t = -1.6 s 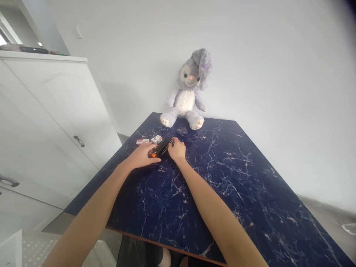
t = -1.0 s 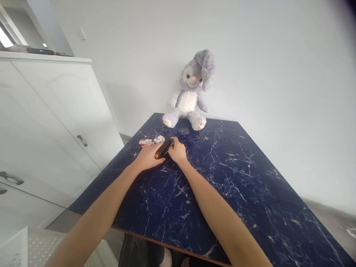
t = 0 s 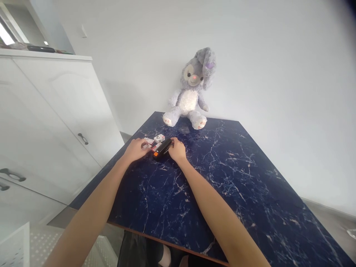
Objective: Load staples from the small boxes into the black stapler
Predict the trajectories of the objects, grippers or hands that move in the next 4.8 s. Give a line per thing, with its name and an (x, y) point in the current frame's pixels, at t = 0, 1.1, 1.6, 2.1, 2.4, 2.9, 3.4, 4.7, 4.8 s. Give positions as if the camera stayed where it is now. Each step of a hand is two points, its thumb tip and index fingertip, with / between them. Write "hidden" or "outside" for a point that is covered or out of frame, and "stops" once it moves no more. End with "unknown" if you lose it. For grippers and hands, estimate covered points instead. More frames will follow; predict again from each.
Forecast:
black stapler with orange button: (162, 148) (165, 152) (165, 152) (165, 152) (165, 152) (165, 152) (165, 152) (200, 177) (202, 175)
red and white staple box: (156, 147) (156, 147) (156, 147) (156, 147) (156, 147) (156, 147) hidden (186, 168) (188, 165)
small white box with black pictures: (160, 138) (160, 138) (160, 138) (160, 138) (160, 138) (160, 138) (160, 138) (194, 158) (201, 149)
left hand: (149, 147)/(148, 145) (161, 144)/(161, 140) (185, 156)/(187, 156) (202, 171)/(204, 169) (200, 170)/(204, 169) (184, 165)/(190, 166) (151, 139)/(154, 137) (182, 158)/(186, 155) (182, 157)/(186, 155)
right hand: (173, 147)/(170, 140) (181, 153)/(179, 145) (215, 160)/(211, 157) (206, 163)/(203, 160) (206, 165)/(202, 160) (202, 166)/(200, 161) (204, 166)/(200, 160) (207, 183)/(212, 181) (208, 181)/(215, 179)

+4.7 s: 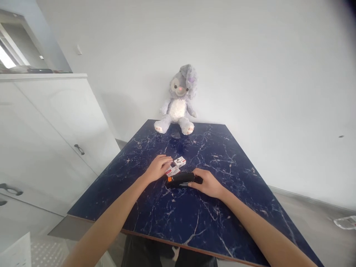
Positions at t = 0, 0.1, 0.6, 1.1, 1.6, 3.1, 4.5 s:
black stapler with orange button: (184, 179) (185, 176) (190, 169) (190, 168) (189, 169) (187, 163) (187, 163)
red and white staple box: hidden hidden hidden hidden (168, 166) (183, 176) (176, 164)
red and white staple box: (173, 171) (175, 169) (181, 159) stops
small white box with black pictures: (180, 162) (186, 153) stops
left hand: (169, 162)/(173, 160) (168, 161)/(173, 160) (174, 172)/(181, 167) (174, 170)/(180, 169) (170, 173)/(163, 170) (180, 173)/(178, 172) (171, 163)/(171, 162)
right hand: (189, 183)/(194, 181) (191, 181)/(197, 180) (195, 175)/(202, 176) (198, 175)/(203, 177) (204, 176)/(203, 173) (190, 186)/(188, 171) (199, 174)/(200, 175)

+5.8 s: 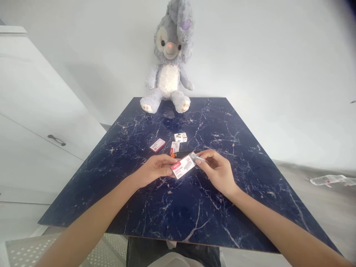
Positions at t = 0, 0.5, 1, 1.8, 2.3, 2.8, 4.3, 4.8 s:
black stapler with orange button: (181, 154) (181, 154) (181, 154) (181, 154) (189, 158) (181, 155) (183, 158) (184, 156)
red and white staple box: (183, 167) (186, 166) (185, 167) (183, 170) (181, 175) stops
silver strip of staples: (197, 157) (203, 154) (203, 155) (194, 163) (200, 154) (203, 150) (197, 160) hidden
left hand: (173, 171)/(177, 164) (179, 171)/(181, 165) (179, 172)/(181, 164) (174, 164)/(177, 162) (171, 161)/(174, 155) (167, 159)/(168, 150) (169, 160)/(172, 151) unknown
right hand: (199, 161)/(201, 161) (201, 157)/(204, 158) (203, 156)/(206, 157) (194, 165)/(194, 164) (203, 152)/(202, 156) (206, 150)/(205, 149) (199, 160)/(198, 160) (199, 159)/(198, 159)

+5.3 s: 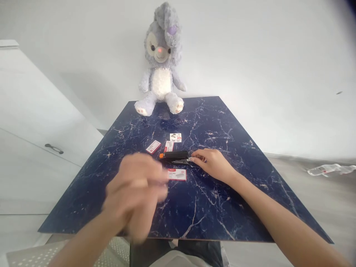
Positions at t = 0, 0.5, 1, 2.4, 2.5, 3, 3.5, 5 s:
black stapler with orange button: (175, 156) (174, 157) (177, 157) (191, 157) (191, 156) stops
red and white staple box: (177, 174) (177, 174) (177, 174) (177, 174) (177, 174) (177, 174) (177, 174) (196, 194)
red and white staple box: (154, 147) (154, 147) (154, 147) (165, 153) (165, 152) (181, 155) (183, 159) (184, 159)
right hand: (193, 158)/(192, 158) (193, 159)/(192, 160) (192, 169)/(194, 143) (199, 158)/(194, 141) stops

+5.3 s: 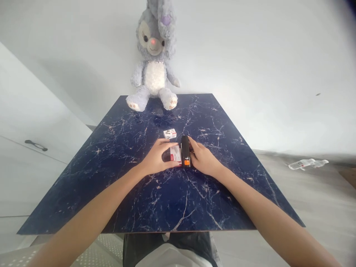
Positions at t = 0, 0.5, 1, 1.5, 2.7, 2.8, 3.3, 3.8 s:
black stapler with orange button: (185, 151) (186, 150) (186, 150) (185, 151) (186, 150) (185, 151) (192, 145) (229, 122)
red and white staple box: (176, 154) (177, 154) (177, 155) (177, 155) (176, 156) (177, 157) (185, 151) (224, 127)
small white box with black pictures: (170, 133) (170, 133) (170, 133) (170, 133) (176, 142) (176, 143) (183, 138) (221, 120)
left hand: (178, 161)/(177, 143) (178, 166)/(178, 142) (179, 170)/(178, 141) (165, 134)/(166, 128) (172, 159)/(170, 134) (173, 167)/(169, 133) (183, 161)/(179, 132) (221, 135)/(217, 119)
right hand: (192, 151)/(185, 135) (192, 151)/(185, 134) (191, 152)/(185, 135) (191, 151)/(184, 136) (191, 151)/(185, 135) (191, 151)/(185, 136) (198, 144)/(191, 133) (244, 117)/(234, 116)

